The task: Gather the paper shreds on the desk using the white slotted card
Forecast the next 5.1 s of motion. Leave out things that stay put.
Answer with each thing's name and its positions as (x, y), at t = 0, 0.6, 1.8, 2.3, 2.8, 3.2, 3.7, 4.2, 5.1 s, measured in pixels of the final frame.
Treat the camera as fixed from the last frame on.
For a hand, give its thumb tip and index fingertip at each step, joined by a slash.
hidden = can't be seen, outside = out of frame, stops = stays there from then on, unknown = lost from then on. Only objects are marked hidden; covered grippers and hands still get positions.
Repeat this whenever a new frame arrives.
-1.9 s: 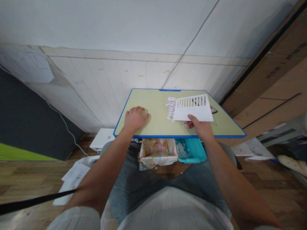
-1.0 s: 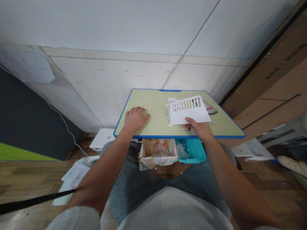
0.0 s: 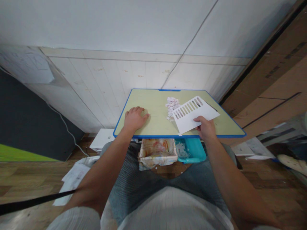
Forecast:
white slotted card: (195, 115) (194, 115) (190, 110) (192, 112) (197, 112) (197, 110) (196, 112) (195, 115) (192, 109)
right hand: (194, 118)/(197, 115) (194, 118)/(198, 114) (184, 117)/(188, 121) (188, 117)/(192, 116) (195, 116)/(198, 113) (193, 115)/(197, 113) (195, 116)/(199, 112) (195, 117)/(199, 114) (185, 117)/(187, 120)

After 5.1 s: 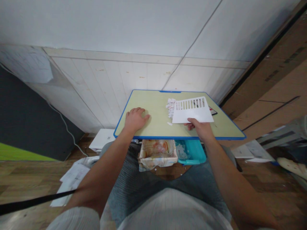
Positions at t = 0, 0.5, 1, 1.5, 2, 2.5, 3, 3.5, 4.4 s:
white slotted card: (192, 111) (192, 111) (192, 115) (194, 117) (197, 114) (188, 114) (189, 114) (186, 117) (196, 112)
right hand: (186, 118)/(188, 122) (186, 118)/(188, 122) (190, 121)/(192, 122) (195, 121)/(198, 117) (194, 118)/(197, 118) (182, 121)/(187, 127) (183, 121)/(187, 126) (181, 124)/(186, 128) (193, 117)/(196, 114)

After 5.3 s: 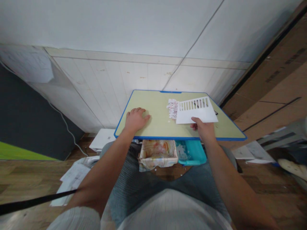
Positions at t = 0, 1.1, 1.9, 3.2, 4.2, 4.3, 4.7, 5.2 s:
white slotted card: (196, 111) (190, 116) (187, 117) (192, 115) (190, 113) (191, 114) (197, 119) (197, 119)
right hand: (190, 118)/(194, 119) (187, 122)/(191, 123) (184, 123)/(189, 126) (188, 119)/(191, 119) (185, 120)/(186, 124) (187, 121)/(188, 124) (195, 122)/(196, 125) (195, 122)/(195, 125)

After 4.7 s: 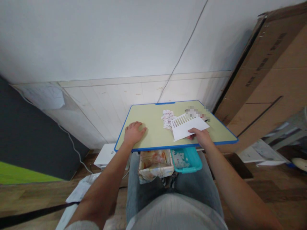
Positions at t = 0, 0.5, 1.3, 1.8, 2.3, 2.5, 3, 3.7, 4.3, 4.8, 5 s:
white slotted card: (189, 127) (189, 127) (191, 127) (193, 117) (194, 120) (195, 120) (194, 121) (190, 123) (180, 127) stops
right hand: (188, 130)/(190, 132) (187, 130)/(189, 133) (191, 129)/(193, 126) (189, 122)/(191, 122) (191, 124)/(193, 123) (192, 125)/(194, 124) (192, 126)/(195, 125) (187, 129)/(190, 132) (178, 133)/(181, 136) stops

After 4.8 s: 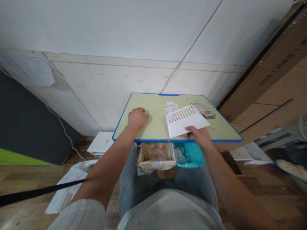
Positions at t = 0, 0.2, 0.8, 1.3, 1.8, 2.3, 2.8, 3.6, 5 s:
white slotted card: (186, 121) (185, 122) (185, 122) (186, 120) (186, 120) (188, 119) (185, 121) (196, 117) (194, 122)
left hand: (146, 115)/(144, 112) (146, 115)/(145, 112) (146, 114)/(145, 112) (146, 115)/(144, 112) (147, 115)/(145, 112) (146, 115)/(145, 112) (146, 115)/(145, 112) (146, 123)/(145, 118) (147, 127)/(145, 120)
right hand: (184, 127)/(186, 129) (183, 128)/(185, 131) (184, 128)/(186, 129) (182, 127)/(185, 131) (182, 127)/(185, 131) (184, 124)/(185, 130) (183, 127)/(185, 132) (192, 122)/(192, 125) (187, 128)/(190, 132)

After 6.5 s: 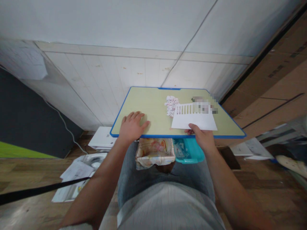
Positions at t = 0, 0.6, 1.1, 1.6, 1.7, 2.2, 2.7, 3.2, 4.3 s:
white slotted card: (193, 118) (190, 120) (197, 111) (192, 110) (192, 110) (188, 112) (187, 115) (205, 110) (206, 110)
right hand: (187, 122)/(189, 128) (184, 126)/(187, 133) (189, 116)/(190, 121) (186, 117)/(187, 123) (186, 117)/(187, 124) (181, 118)/(183, 126) (182, 122)/(186, 128) (197, 115)/(200, 115) (199, 116)/(199, 118)

